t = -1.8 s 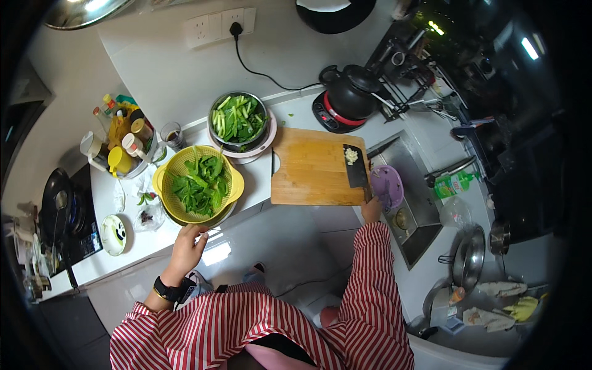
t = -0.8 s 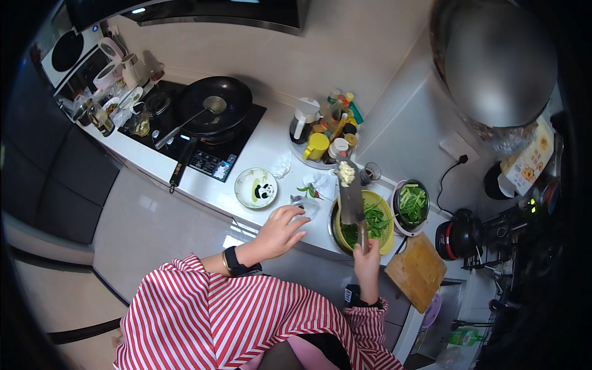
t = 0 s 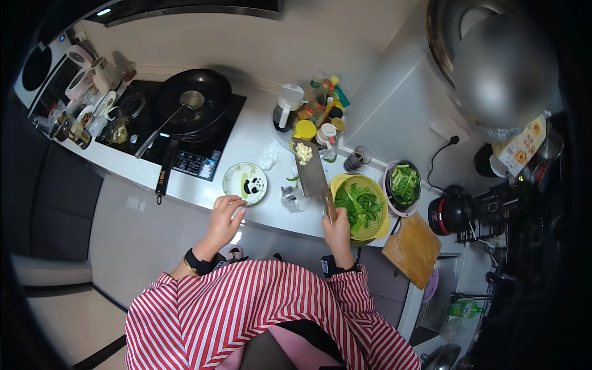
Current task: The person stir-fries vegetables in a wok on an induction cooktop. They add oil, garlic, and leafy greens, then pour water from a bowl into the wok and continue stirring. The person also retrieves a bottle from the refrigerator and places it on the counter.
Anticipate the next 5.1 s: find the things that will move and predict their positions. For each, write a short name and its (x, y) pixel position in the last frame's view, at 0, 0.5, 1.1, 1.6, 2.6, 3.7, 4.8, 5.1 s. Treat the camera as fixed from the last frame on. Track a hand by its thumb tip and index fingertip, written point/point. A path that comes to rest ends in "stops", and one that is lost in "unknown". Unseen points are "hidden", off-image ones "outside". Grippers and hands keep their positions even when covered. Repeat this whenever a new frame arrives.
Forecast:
cleaver with wooden handle: (314, 178) (351, 198) (344, 195) (285, 187) (246, 182) (215, 174) stops
chopped garlic: (303, 154) (344, 174) (334, 175) (271, 163) (247, 163) (237, 162) stops
long metal ladle spatula: (176, 114) (176, 114) (176, 114) (176, 114) (176, 114) (168, 115) (159, 100) (157, 99)
left hand: (242, 211)/(244, 204) (260, 211)/(261, 206) (264, 214)/(263, 210) (239, 221)/(240, 217) (141, 175)/(154, 179) (145, 141)/(147, 148) (126, 143)/(131, 151) (127, 139)/(133, 147)
right hand: (324, 216)/(334, 214) (352, 235)/(359, 233) (353, 233)/(359, 230) (308, 223)/(316, 217) (264, 216)/(276, 215) (187, 168)/(185, 178) (203, 179)/(206, 176) (200, 163)/(203, 164)

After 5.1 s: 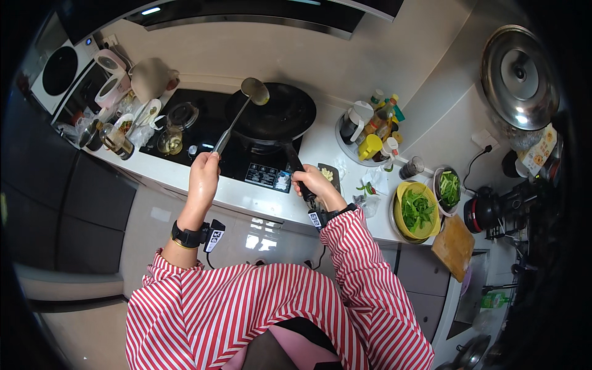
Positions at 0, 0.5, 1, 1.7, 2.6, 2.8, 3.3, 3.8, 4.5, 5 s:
cleaver with wooden handle: (332, 184) (332, 184) (332, 184) (332, 184) (349, 162) (346, 145) (348, 126) (456, 207) (471, 236) hidden
chopped garlic: (327, 174) (327, 174) (327, 174) (327, 174) (319, 143) (309, 128) hidden hidden (263, 128) (263, 128)
long metal ladle spatula: (241, 110) (239, 114) (245, 119) (254, 129) stops
left hand: (215, 153)/(220, 162) (213, 157)/(219, 165) (224, 153)/(230, 160) (234, 159)/(241, 167) (344, 196)/(342, 168) (338, 166)/(332, 141) (297, 112)/(282, 100) (324, 123)/(325, 118) (405, 187)/(404, 188) (395, 196)/(392, 196)
right hand: (293, 177)/(295, 178) (291, 196)/(293, 191) (275, 179)/(279, 179) (321, 200)/(331, 197) (351, 202)/(356, 197) (353, 182)/(357, 177) (356, 169)/(360, 162) (431, 247)/(434, 246) (459, 246)/(461, 245) (446, 190)/(445, 189)

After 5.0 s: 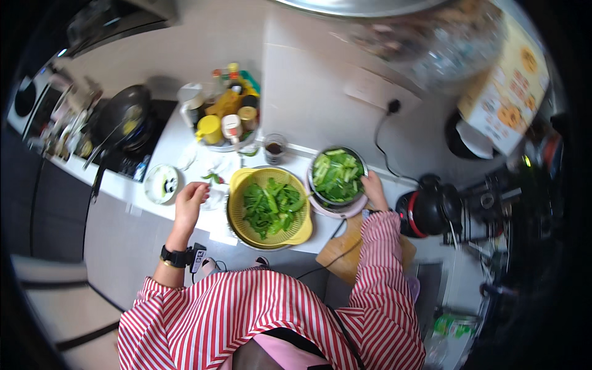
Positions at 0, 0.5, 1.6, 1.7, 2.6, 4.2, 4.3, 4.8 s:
stainless steel bowl: (338, 176) (331, 177) (143, 148) (143, 146) (137, 139) (115, 86) (114, 84) (137, 82)
chopped green stems and leaves: (337, 175) (331, 176) (149, 148) (150, 146) (148, 140) (124, 123) stops
left hand: (203, 186)/(209, 186) (200, 183)/(206, 184) (95, 165)/(88, 159) (96, 161)/(88, 154) (88, 158)/(90, 164) (88, 116)/(104, 118) (87, 114)/(105, 117) (99, 113)/(110, 116)
right hand: (362, 177)/(363, 177) (367, 185)/(364, 183) (181, 159)/(181, 161) (181, 157)/(180, 158) (171, 148)/(171, 151) (127, 97)/(125, 97) (127, 96)/(124, 96) (143, 96)/(146, 98)

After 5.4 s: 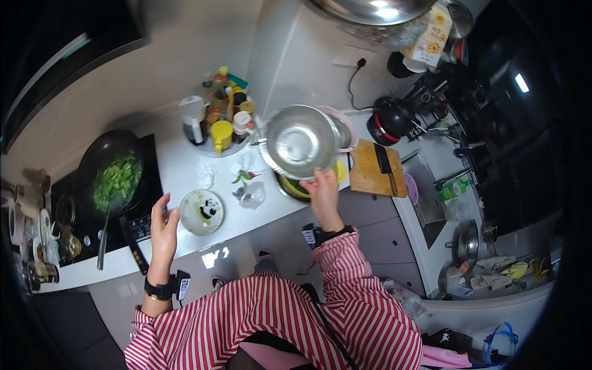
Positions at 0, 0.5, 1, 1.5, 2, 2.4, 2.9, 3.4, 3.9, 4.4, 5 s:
long metal ladle spatula: (107, 217) (107, 217) (107, 217) (121, 209) (115, 176) (123, 187) (126, 172) (130, 173) (121, 164) (122, 171) (109, 205)
stainless steel bowl: (301, 142) (341, 124) (335, 125) stops
chopped green stems and leaves: (117, 181) (117, 181) (117, 181) (117, 181) (100, 187) (101, 187) (99, 189) (99, 189) (91, 193) (79, 200) (79, 200)
panda-pattern bowl: (201, 212) (201, 212) (201, 212) (201, 212) (201, 212) (201, 212) (201, 212) (202, 213) (170, 263) (101, 274) (67, 214)
left hand: (176, 210)/(168, 196) (193, 224)/(187, 217) (123, 263)/(110, 261) (121, 258)/(131, 256) (147, 250)/(158, 251) (168, 246)/(176, 245) (194, 238)/(194, 235) (206, 227)/(202, 215) (173, 278)/(171, 267) (110, 291)/(105, 279) (75, 229)/(74, 217)
right hand: (317, 168)/(315, 167) (351, 137)/(351, 138) (244, 199)/(238, 202) (127, 225)/(130, 227) (154, 200)/(152, 186) (168, 205)/(163, 190) (176, 203)/(176, 195) (184, 203)/(182, 195) (167, 187)/(166, 175) (165, 202)/(166, 195) (153, 247)/(153, 247)

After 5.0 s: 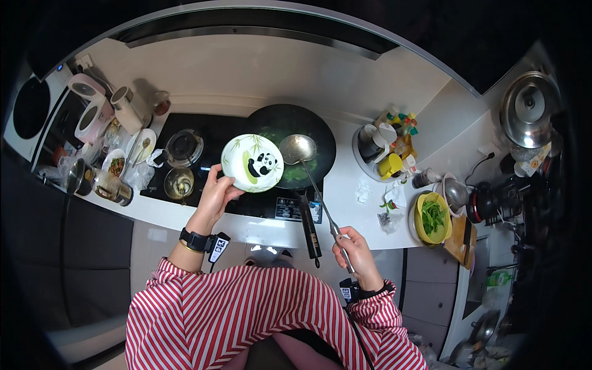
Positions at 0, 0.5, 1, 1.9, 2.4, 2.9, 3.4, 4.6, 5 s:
long metal ladle spatula: (312, 180) (320, 179) (324, 181) (303, 150) (315, 176) (315, 182) (305, 178) (348, 151) (336, 162)
panda-pattern bowl: (253, 163) (269, 153) (275, 152) (263, 151) (258, 152) (259, 155) (254, 149) (375, 232) (359, 215)
left hand: (232, 179)/(231, 166) (247, 169)/(241, 155) (254, 167)/(246, 154) (243, 170)/(234, 160) (238, 171)/(229, 160) (239, 173)/(229, 160) (232, 170)/(223, 161) (354, 245)/(349, 232) (348, 226)/(341, 215)
right hand: (339, 236)/(336, 235) (338, 241)/(336, 240) (337, 246)/(335, 244) (335, 187)/(333, 189) (342, 229)/(340, 228) (342, 235)/(340, 235) (333, 213)/(333, 213) (392, 188)/(387, 180) (377, 204)/(372, 195)

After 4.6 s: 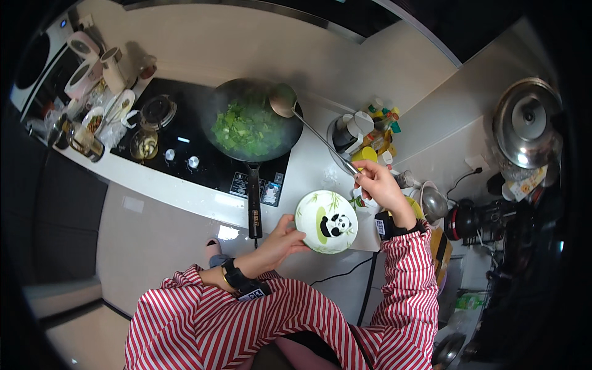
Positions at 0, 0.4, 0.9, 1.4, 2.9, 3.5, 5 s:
long metal ladle spatula: (307, 125) (293, 136) (283, 128) (273, 146) (294, 111) (276, 121) (281, 148)
chopped green stems and leaves: (247, 129) (247, 129) (247, 129) (230, 122) (247, 121) (243, 122) (237, 119)
panda-pattern bowl: (327, 221) (319, 205) (310, 204) (296, 196) stops
left hand: (303, 233)/(302, 219) (308, 216)/(303, 203) (303, 212)/(297, 204) (191, 188)/(198, 189) (226, 201)/(230, 197) (219, 180)/(224, 182) (216, 188)/(226, 195)
right hand: (356, 177)/(352, 168) (337, 192)/(334, 182) (323, 189)/(321, 177) (290, 185)/(294, 175) (305, 162)/(310, 154) (295, 159)/(298, 150) (290, 193)/(294, 185)

